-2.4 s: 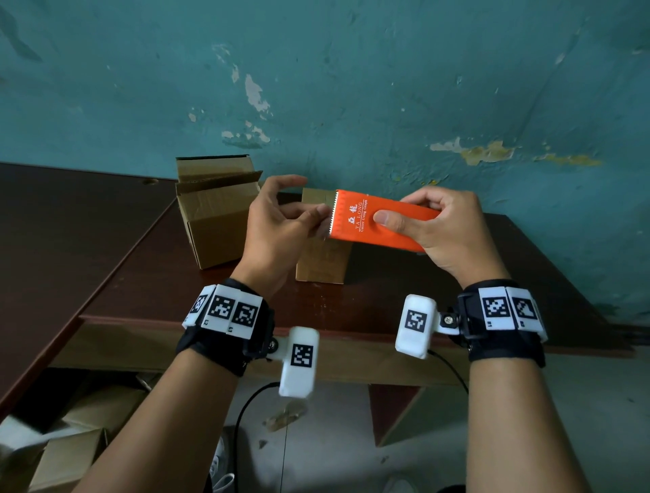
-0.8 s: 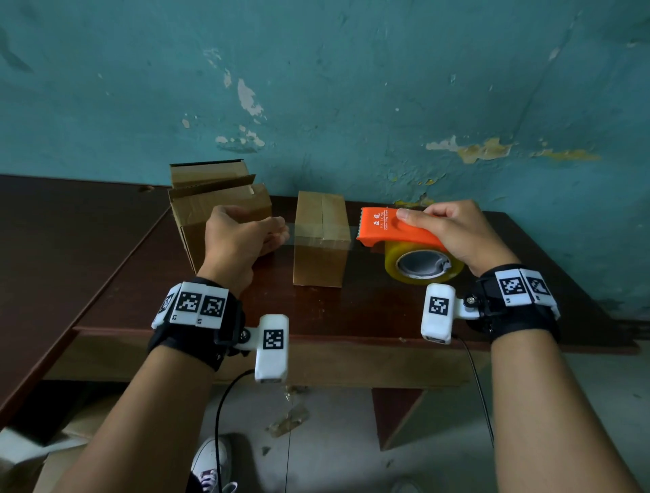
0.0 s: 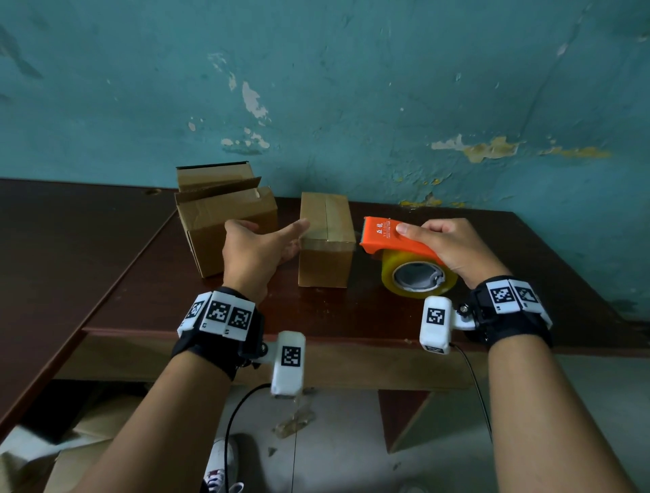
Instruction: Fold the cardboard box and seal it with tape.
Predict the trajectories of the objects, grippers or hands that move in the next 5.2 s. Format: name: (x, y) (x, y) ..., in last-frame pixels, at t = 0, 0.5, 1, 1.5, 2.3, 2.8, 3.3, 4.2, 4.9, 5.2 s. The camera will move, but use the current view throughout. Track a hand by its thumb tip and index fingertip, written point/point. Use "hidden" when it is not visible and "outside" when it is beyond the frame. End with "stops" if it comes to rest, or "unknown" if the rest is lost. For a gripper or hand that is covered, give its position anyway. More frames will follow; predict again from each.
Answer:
small closed cardboard box: (326, 240) (327, 240) (329, 240) (315, 234) (315, 234) (314, 235) (316, 234) (320, 234) (312, 236) (312, 236)
orange tape dispenser with tape roll: (410, 253) (412, 254) (405, 254) (389, 254) (404, 261) (386, 265) (386, 270) (401, 239) (419, 254) (419, 254)
left hand: (305, 218)/(259, 221) (317, 223)/(273, 219) (313, 234)/(330, 235) (299, 229)/(312, 230) (296, 235)/(312, 228) (293, 240)/(312, 228) (294, 242)/(313, 229) (308, 236)/(319, 219) (270, 205)/(270, 198) (283, 202)/(278, 200)
right hand: (398, 225)/(407, 245) (403, 226)/(408, 246) (395, 225)/(403, 246) (382, 223)/(397, 252) (393, 235)/(408, 255) (361, 236)/(394, 259) (361, 237)/(389, 258) (402, 228)/(425, 237) (371, 200)/(372, 223) (339, 207)/(340, 224)

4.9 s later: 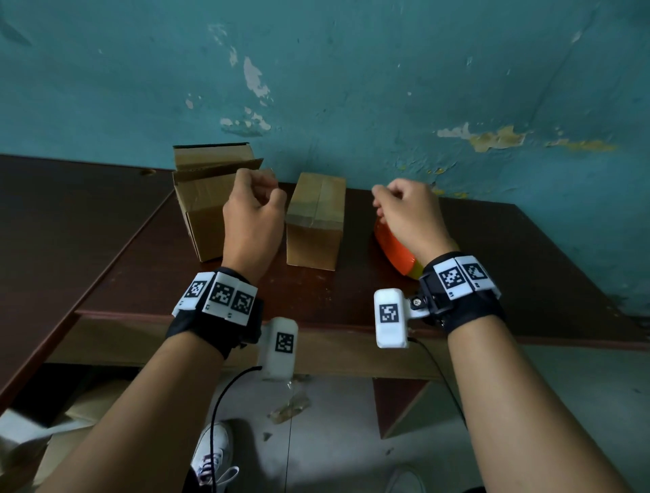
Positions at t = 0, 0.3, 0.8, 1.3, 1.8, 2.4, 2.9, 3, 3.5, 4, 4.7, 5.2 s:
left hand: (274, 188)/(274, 180) (287, 185)/(281, 183) (289, 196)/(282, 198) (278, 186)/(292, 214) (288, 216)/(304, 201) (296, 226)/(302, 202) (303, 229)/(302, 201) (303, 230)/(301, 202) (302, 228)/(300, 203) (301, 222)/(300, 204) (304, 237)/(301, 202) (292, 227)/(299, 204)
right hand: (378, 186)/(378, 209) (345, 192)/(345, 210) (341, 203)/(349, 210) (355, 194)/(353, 223) (355, 226)/(342, 203) (351, 229)/(343, 203) (343, 235)/(343, 204) (342, 237)/(344, 204) (345, 232)/(344, 204) (346, 226)/(345, 203) (345, 244)/(346, 206) (352, 234)/(347, 206)

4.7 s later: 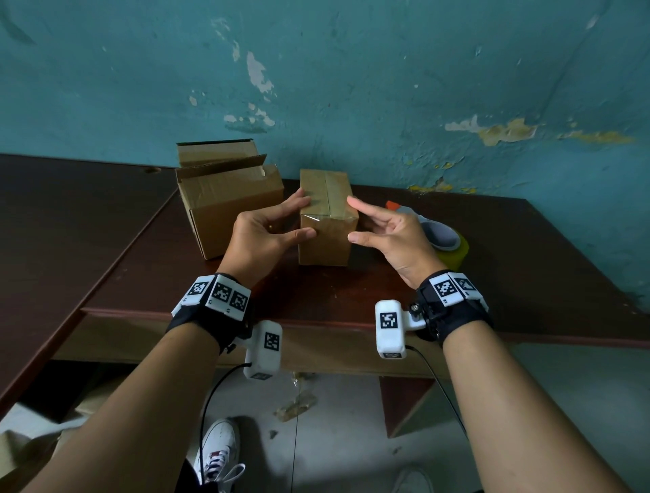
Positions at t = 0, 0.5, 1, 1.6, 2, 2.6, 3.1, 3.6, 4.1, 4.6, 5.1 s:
left hand: (309, 234)/(305, 198) (296, 223)/(303, 200) (316, 204)/(310, 200) (317, 218)/(304, 200) (314, 221)/(303, 199) (326, 223)/(306, 194) (317, 222)/(303, 197) (311, 216)/(303, 198) (312, 215)/(303, 198) (309, 207)/(304, 194) (303, 200)/(305, 191)
right hand: (351, 241)/(352, 202) (358, 231)/(352, 201) (354, 205)/(350, 202) (346, 222)/(351, 203) (346, 226)/(350, 202) (341, 224)/(351, 202) (347, 220)/(350, 198) (354, 218)/(354, 200) (351, 215)/(352, 200) (348, 218)/(351, 200) (345, 211)/(352, 205)

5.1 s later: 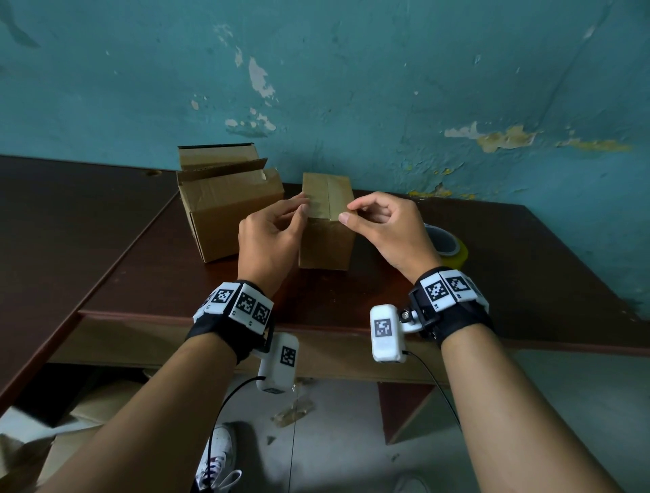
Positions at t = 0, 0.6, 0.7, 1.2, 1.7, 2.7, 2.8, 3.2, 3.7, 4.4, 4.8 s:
small closed cardboard box: (328, 221) (339, 236) (340, 237) (343, 235) (340, 233) (341, 227) (342, 226) (345, 226) (343, 232) stops
orange tape dispenser with tape roll: (444, 246) (444, 246) (444, 246) (444, 246) (444, 246) (406, 243) (406, 239) (406, 231) (436, 200) (406, 202) (414, 206)
left hand: (303, 204)/(305, 195) (298, 208)/(304, 195) (300, 208)/(297, 196) (302, 196)/(298, 199) (333, 222)/(311, 195) (346, 240)/(330, 205) (349, 240)/(331, 204) (343, 218)/(329, 196) (340, 178)/(335, 168) (342, 189)/(353, 195) (348, 193)/(360, 200)
right hand: (345, 216)/(351, 209) (379, 197)/(383, 184) (382, 195)/(378, 189) (389, 200)/(384, 191) (380, 207)/(373, 207) (395, 212)/(417, 218) (386, 224)/(425, 222) (409, 238)/(424, 232) (427, 177)/(438, 196) (388, 206)/(410, 196) (394, 209)/(414, 199)

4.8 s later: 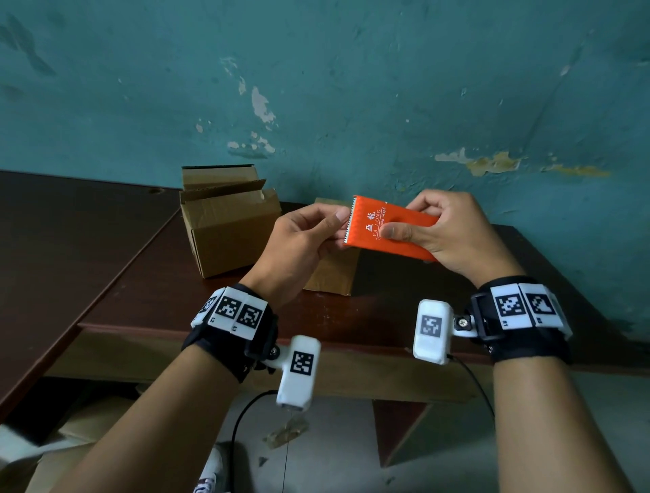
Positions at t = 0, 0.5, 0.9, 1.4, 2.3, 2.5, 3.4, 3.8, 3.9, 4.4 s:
orange tape dispenser with tape roll: (395, 230) (396, 232) (391, 228) (393, 228) (427, 249) (428, 253) (417, 268) (421, 268) (424, 268) (431, 270)
left hand: (341, 214)/(352, 221) (329, 207)/(343, 223) (332, 217)/(341, 221) (323, 217)/(330, 221) (292, 218)/(291, 219) (298, 224)/(293, 226) (323, 227)/(304, 245) stops
right hand: (383, 230)/(403, 221) (384, 231)/(402, 222) (374, 221)/(401, 219) (377, 224)/(401, 222) (410, 237)/(429, 241) (411, 227)/(427, 245) (399, 238)/(416, 261) (406, 238)/(419, 261) (409, 238)/(417, 259) (413, 244)/(427, 261)

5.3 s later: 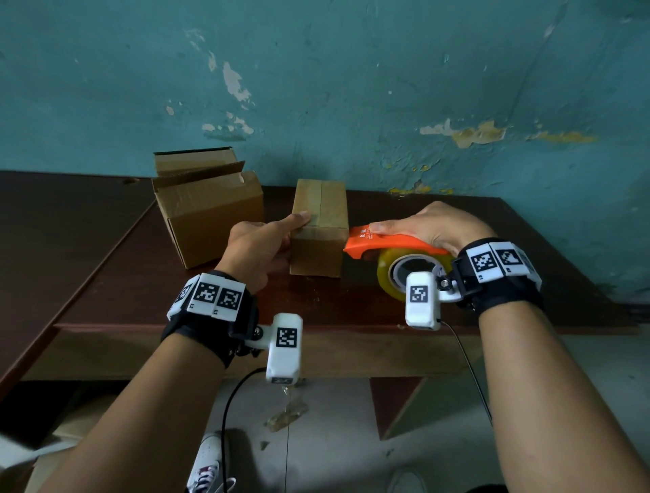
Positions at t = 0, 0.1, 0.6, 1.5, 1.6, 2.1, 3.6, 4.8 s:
orange tape dispenser with tape roll: (400, 257) (400, 257) (412, 251) (385, 244) (385, 250) stops
left hand: (308, 213)/(289, 228) (308, 214)/(289, 228) (303, 211)/(289, 230) (303, 199)/(289, 227) (286, 184)/(282, 215) (292, 190)/(284, 193) (291, 205)/(290, 209) (286, 236)/(297, 206)
right hand: (368, 224)/(398, 243) (366, 224)/(397, 244) (386, 219)/(427, 232) (371, 193)/(392, 219) (368, 182)/(384, 214) (353, 199)/(363, 215) (345, 206)/(343, 224) (351, 233)/(336, 210)

